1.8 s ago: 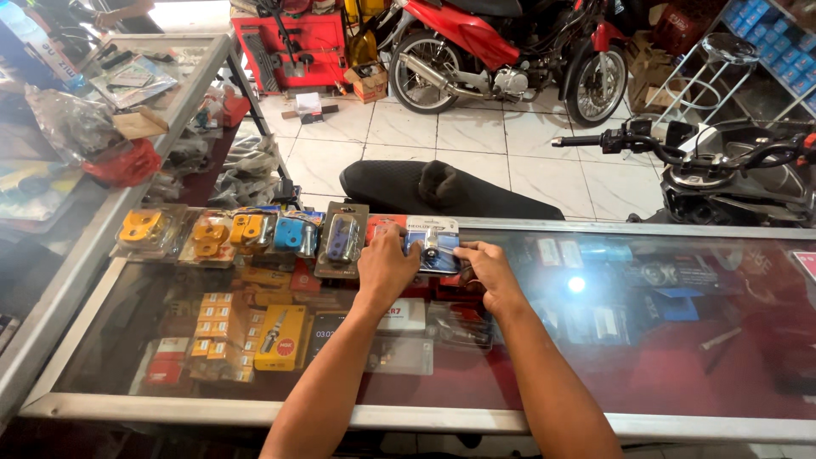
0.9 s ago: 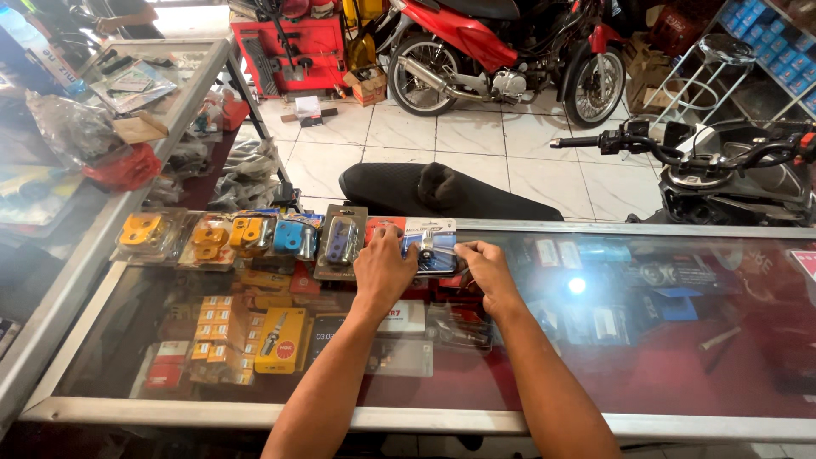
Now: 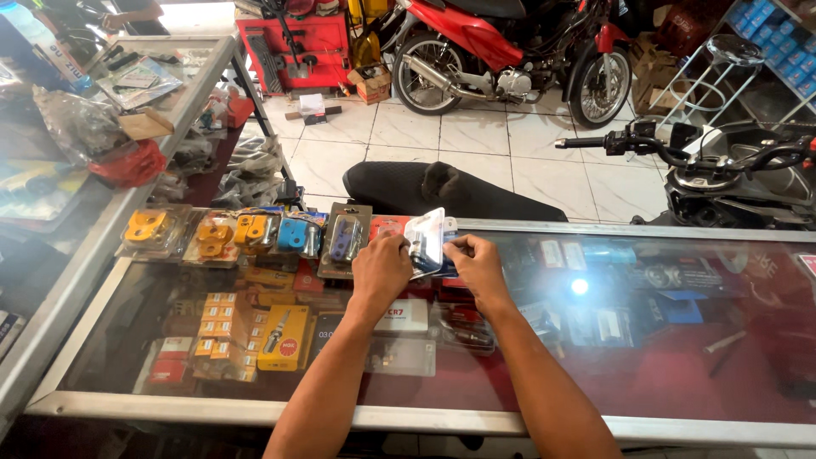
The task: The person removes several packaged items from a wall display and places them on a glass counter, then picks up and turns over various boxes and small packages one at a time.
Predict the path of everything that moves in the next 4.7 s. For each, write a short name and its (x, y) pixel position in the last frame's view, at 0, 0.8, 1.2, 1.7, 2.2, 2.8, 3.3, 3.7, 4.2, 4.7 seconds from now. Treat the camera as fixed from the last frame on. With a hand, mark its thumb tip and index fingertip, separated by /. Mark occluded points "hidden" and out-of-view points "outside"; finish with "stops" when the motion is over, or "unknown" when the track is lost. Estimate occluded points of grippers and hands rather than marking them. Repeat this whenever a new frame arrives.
white and blue bulb blister pack: (426, 242) (417, 233) (415, 221) (429, 189) (429, 189) (429, 189) hidden hidden hidden hidden
left hand: (404, 247)/(405, 246) (414, 243)/(408, 227) (414, 250)/(414, 228) (412, 254)/(410, 228) (482, 289)/(486, 260) (652, 446)/(681, 423) outside outside outside outside
right hand: (446, 246)/(445, 249) (433, 246)/(440, 229) (426, 255)/(432, 229) (432, 266)/(435, 238) (484, 307)/(496, 275) outside/(699, 448) outside outside outside outside

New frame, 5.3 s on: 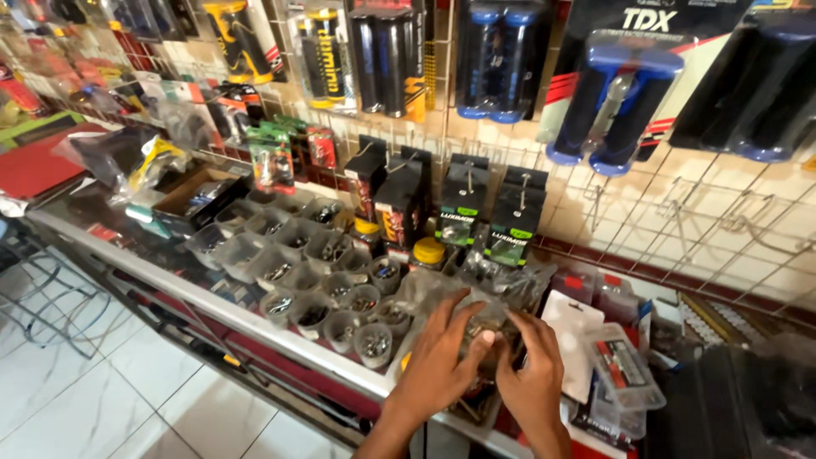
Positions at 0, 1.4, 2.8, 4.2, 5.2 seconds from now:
black and green Luximos box: (513, 227) (508, 216) (486, 260) outside hidden
left hand: (489, 337)/(479, 300) (509, 200)/(504, 194) (481, 274)/(470, 226) outside outside
right hand: (503, 337)/(509, 309) (507, 265)/(523, 226) (486, 297)/(504, 264) outside/(258, 450) outside

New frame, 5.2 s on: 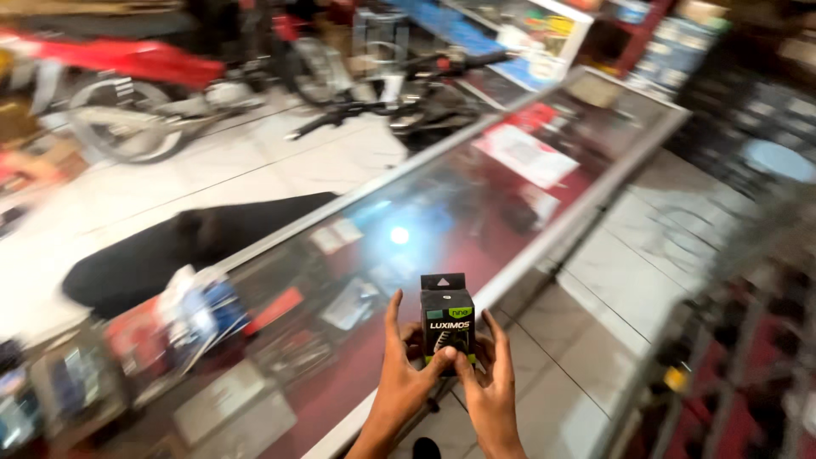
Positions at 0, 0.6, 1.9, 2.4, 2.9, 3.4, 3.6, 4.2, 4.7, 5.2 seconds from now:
black and green Luximos box: (447, 326) (368, 347) (248, 305) (250, 314) (247, 297) (247, 297) (247, 297) (247, 297) hidden hidden
left hand: (451, 350)/(394, 292) (370, 359)/(326, 337) (334, 368)/(286, 339) (326, 371)/(284, 342) (338, 373)/(306, 339) (409, 400)/(391, 352) (468, 434)/(458, 379) outside outside outside
right hand: (456, 352)/(483, 312) (369, 367)/(366, 321) (275, 326)/(271, 286) (280, 330)/(271, 286) (337, 338)/(332, 297) (443, 419)/(450, 377) (480, 445)/(496, 403) outside outside outside

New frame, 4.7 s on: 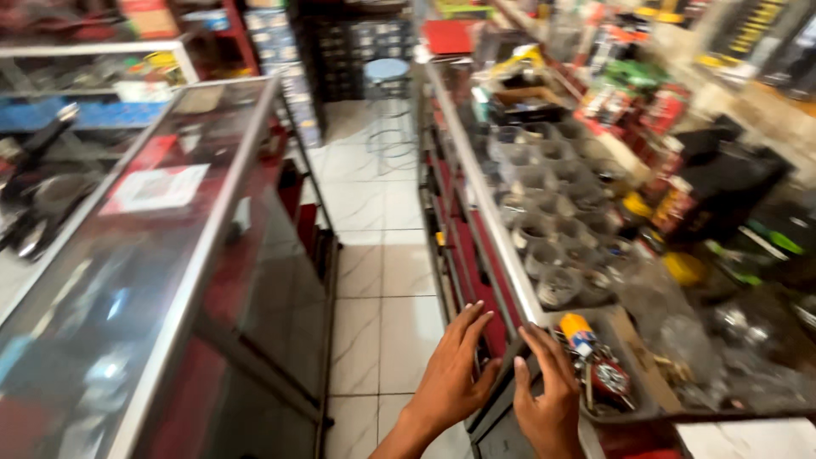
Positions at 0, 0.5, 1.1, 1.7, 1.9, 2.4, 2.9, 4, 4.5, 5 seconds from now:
black and green Luximos box: hidden outside outside outside outside outside outside (751, 344) (631, 325) (547, 298)
left hand: (499, 365)/(489, 313) (556, 347)/(569, 300) (588, 299)/(618, 264) outside outside outside outside (779, 260)/(802, 251) (635, 314)/(647, 279) (539, 291)/(540, 257)
right hand: (521, 359)/(525, 328) (576, 337)/(595, 313) (641, 313)/(681, 291) (792, 317)/outside outside outside (789, 336)/outside (728, 327)/(807, 320) (646, 331)/(685, 314) (551, 305)/(575, 280)

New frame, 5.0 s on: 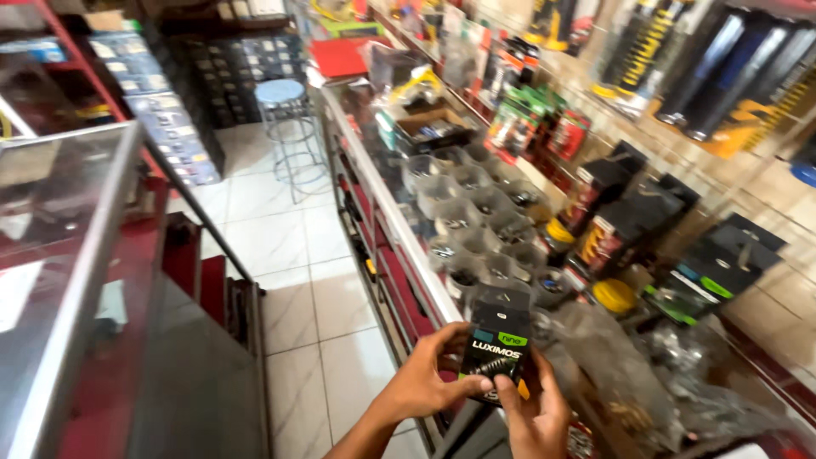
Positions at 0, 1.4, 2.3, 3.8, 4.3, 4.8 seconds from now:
black and green Luximos box: (496, 348) outside outside outside outside outside
left hand: (488, 385)/(484, 331) outside outside outside outside outside
right hand: (502, 379)/(523, 342) outside outside outside outside outside

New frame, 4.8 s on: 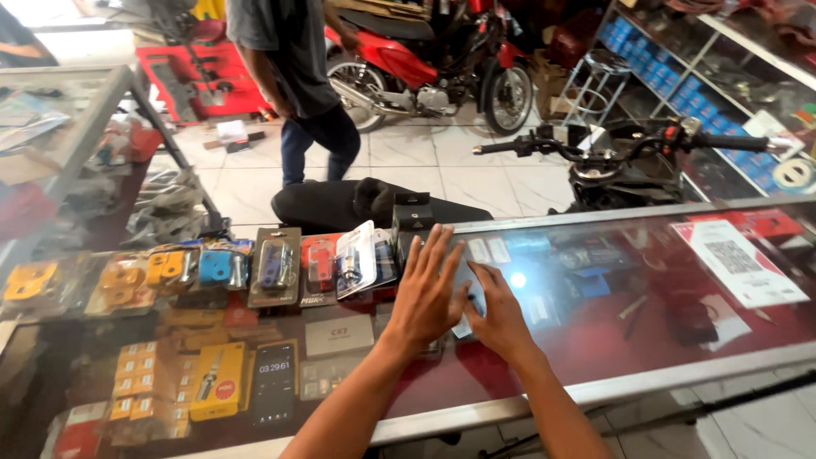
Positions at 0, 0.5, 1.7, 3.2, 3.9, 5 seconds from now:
left hand: (467, 285)/(460, 242) (522, 338)/(530, 289) outside unknown
right hand: (467, 299)/(471, 260) (534, 359)/(557, 323) outside unknown

